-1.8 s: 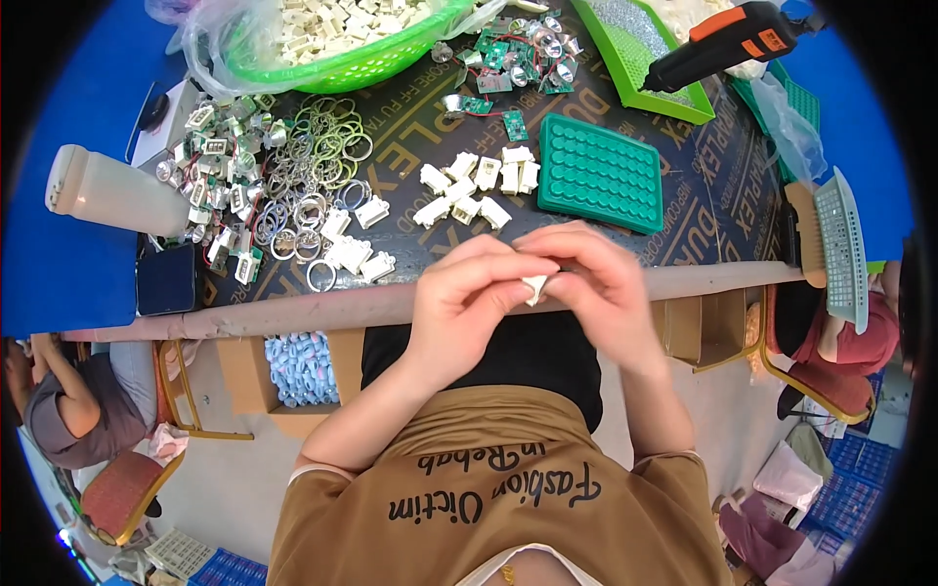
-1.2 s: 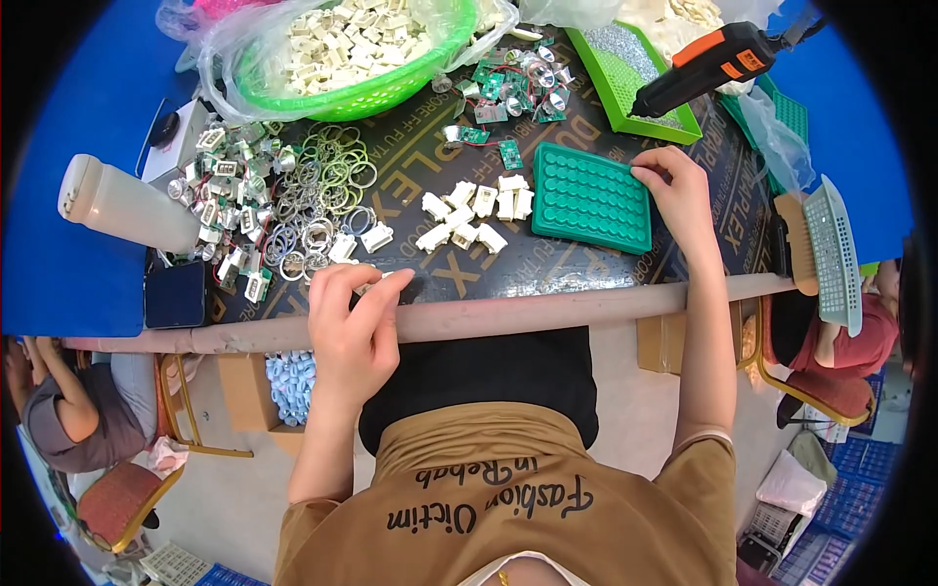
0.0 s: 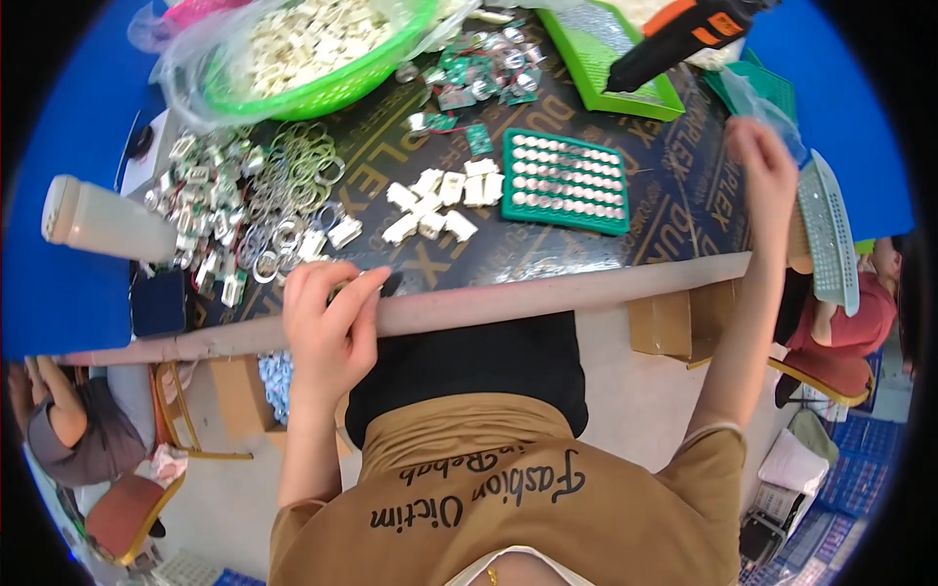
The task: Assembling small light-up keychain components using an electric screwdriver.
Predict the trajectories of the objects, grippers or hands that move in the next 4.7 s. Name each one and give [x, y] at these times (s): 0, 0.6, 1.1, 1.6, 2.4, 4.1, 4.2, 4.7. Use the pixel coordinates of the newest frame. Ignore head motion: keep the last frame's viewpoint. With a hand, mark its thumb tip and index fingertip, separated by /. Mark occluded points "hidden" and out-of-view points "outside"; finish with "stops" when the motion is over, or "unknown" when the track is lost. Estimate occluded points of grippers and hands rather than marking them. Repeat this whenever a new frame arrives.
white plastic housing: [431, 224] [431, 224] [431, 224] [479, 258] [498, 253] [491, 238] stops
silver button cell: hidden hidden hidden hidden [539, 258] [492, 245] stops
silver button cell: hidden hidden hidden hidden hidden [630, 199] [580, 232] [529, 228]
left hand: [371, 291]/[382, 271] [384, 305]/[395, 280] [406, 253]/[411, 221] [475, 267]/[463, 244] [487, 247]/[505, 219] [466, 234]/[496, 205] stops
right hand: [745, 133]/[740, 124] [638, 239]/[634, 229] [613, 243]/[609, 233] [641, 215]/[641, 208] [557, 259]/[556, 247] [639, 206]/[636, 198] [592, 229]/[587, 223] [535, 229]/[533, 213]

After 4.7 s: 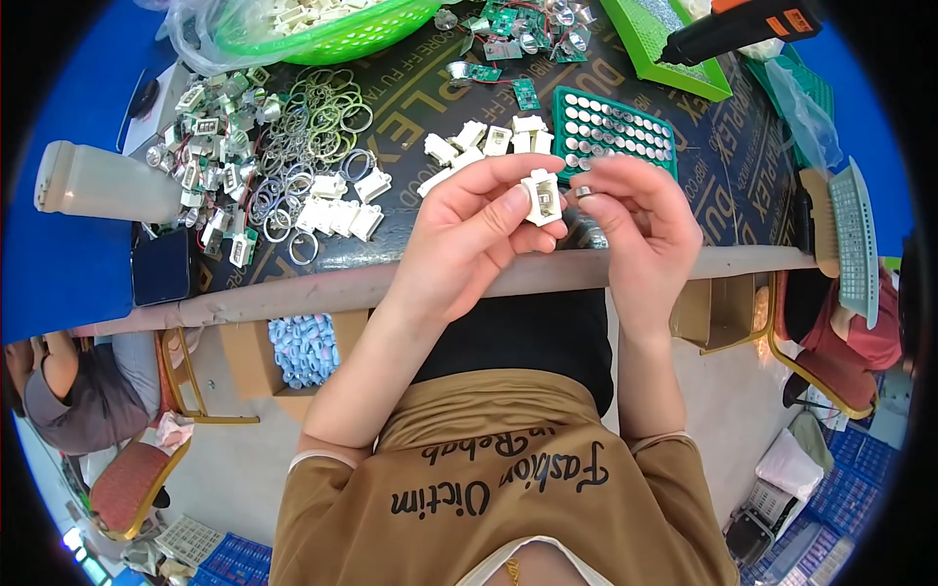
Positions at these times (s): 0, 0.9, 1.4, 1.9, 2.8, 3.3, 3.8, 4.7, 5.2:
white plastic housing: [542, 198] [538, 194] [542, 199] [540, 202] [544, 218] [555, 227] [478, 231] [370, 243] [370, 243]
white plastic housing: [505, 184] [505, 184] [505, 184] [505, 184] [505, 184] [505, 184] [505, 184] [523, 206] [534, 212]
silver button cell: [582, 192] [537, 194] [541, 199] hidden hidden hidden hidden hidden hidden
silver button cell: hidden hidden [656, 195] [553, 204] hidden hidden hidden hidden hidden
silver button cell: hidden hidden hidden hidden hidden hidden hidden [649, 182] [588, 216]
left hand: [517, 192]/[550, 160] [507, 186]/[539, 159] [512, 191]/[542, 164] [512, 198]/[544, 168] [539, 219]/[562, 190] [548, 228]/[573, 204] [377, 273]/[401, 236] [514, 187]/[550, 168] [522, 207]/[542, 183]
right hand: [588, 193]/[588, 176] [668, 188]/[673, 177] [657, 198]/[665, 192] [568, 209]/[573, 202] [554, 222]/[557, 191] [567, 216]/[554, 196] [555, 198]/[559, 182] [665, 186]/[669, 180] [607, 220]/[612, 206]

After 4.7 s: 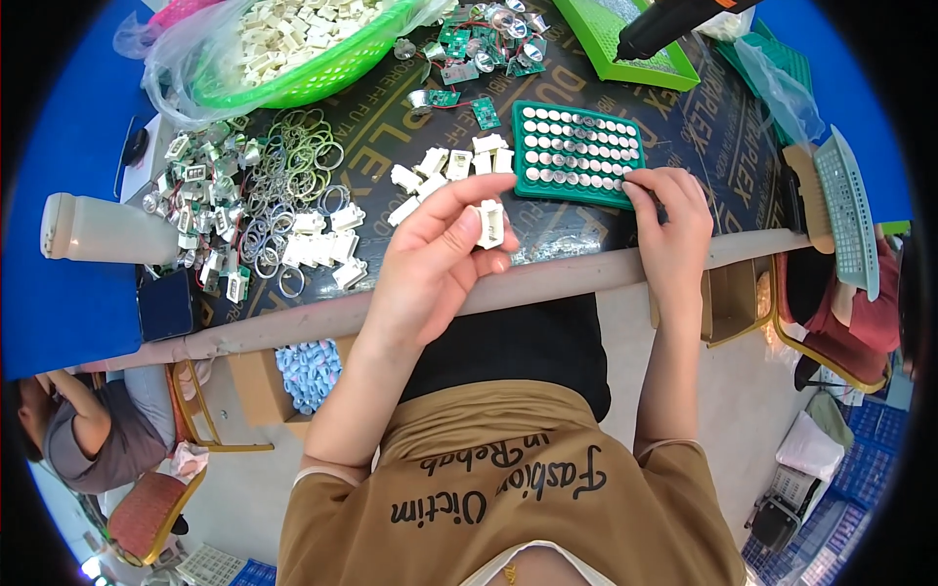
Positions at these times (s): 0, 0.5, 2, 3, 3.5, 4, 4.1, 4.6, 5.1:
white plastic housing: [490, 224] [500, 230] [497, 232] [493, 226] [494, 230] [500, 230] [500, 229] [517, 246] [503, 228]
silver button cell: [619, 185] [551, 227] [496, 241] [493, 236] [495, 239] hidden hidden hidden hidden
silver button cell: hidden hidden [629, 171] [491, 227] [492, 230] hidden hidden hidden hidden
silver button cell: hidden hidden hidden hidden [618, 169] [506, 228] [504, 229] [521, 242] [499, 219]
left hand: [473, 209]/[508, 186] [481, 228]/[501, 202] [473, 228]/[496, 204] [467, 224]/[488, 202] [469, 224]/[489, 202] [473, 225]/[492, 200] [474, 227]/[491, 202] [499, 241]/[511, 222] [478, 221]/[494, 203]
right hand: [635, 187]/[638, 180] [571, 229]/[572, 216] [640, 172]/[644, 167] [578, 220]/[581, 183] [627, 175]/[627, 165] [525, 232]/[521, 225] [524, 236]/[518, 228] [532, 237]/[532, 224] [517, 215]/[515, 210]

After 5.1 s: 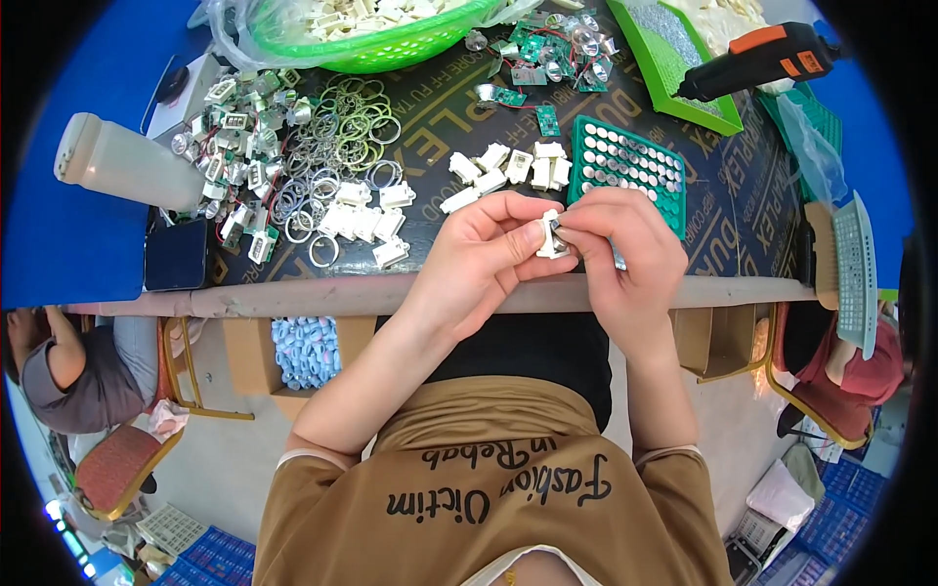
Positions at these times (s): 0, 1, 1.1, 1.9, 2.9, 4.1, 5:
white plastic housing: [551, 234] [547, 225] [547, 224] [546, 233] [566, 201] [558, 222] [544, 207]
silver button cell: hidden hidden hidden hidden [600, 185] [566, 232] hidden
left hand: [534, 224]/[552, 209] [529, 217]/[548, 202] [531, 217]/[549, 202] [532, 228]/[547, 211] [543, 188]/[565, 171] [537, 211]/[556, 191] [522, 199]/[542, 179]
right hand: [574, 225]/[575, 220] [568, 245]/[570, 225] [570, 243]/[571, 224] [571, 245]/[567, 222] [605, 211]/[613, 194] [573, 243]/[579, 228] [553, 234]/[567, 203]

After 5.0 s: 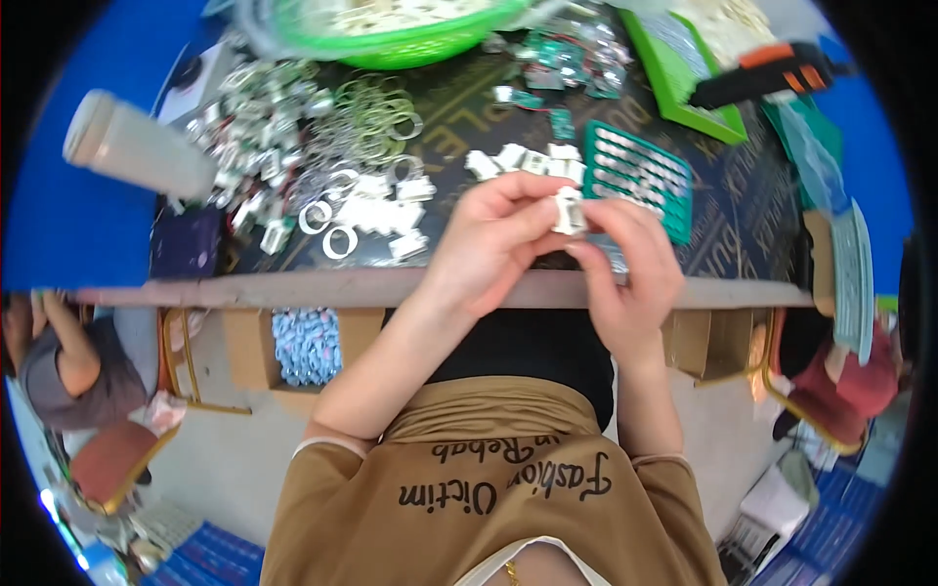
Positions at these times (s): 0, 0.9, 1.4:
white plastic housing: [569, 211] [564, 221] [542, 219]
left hand: [548, 202]/[568, 184] [543, 209]/[562, 195] [527, 213]/[547, 188]
right hand: [575, 237]/[592, 208] [570, 262]/[585, 232] [665, 222]/[673, 219]

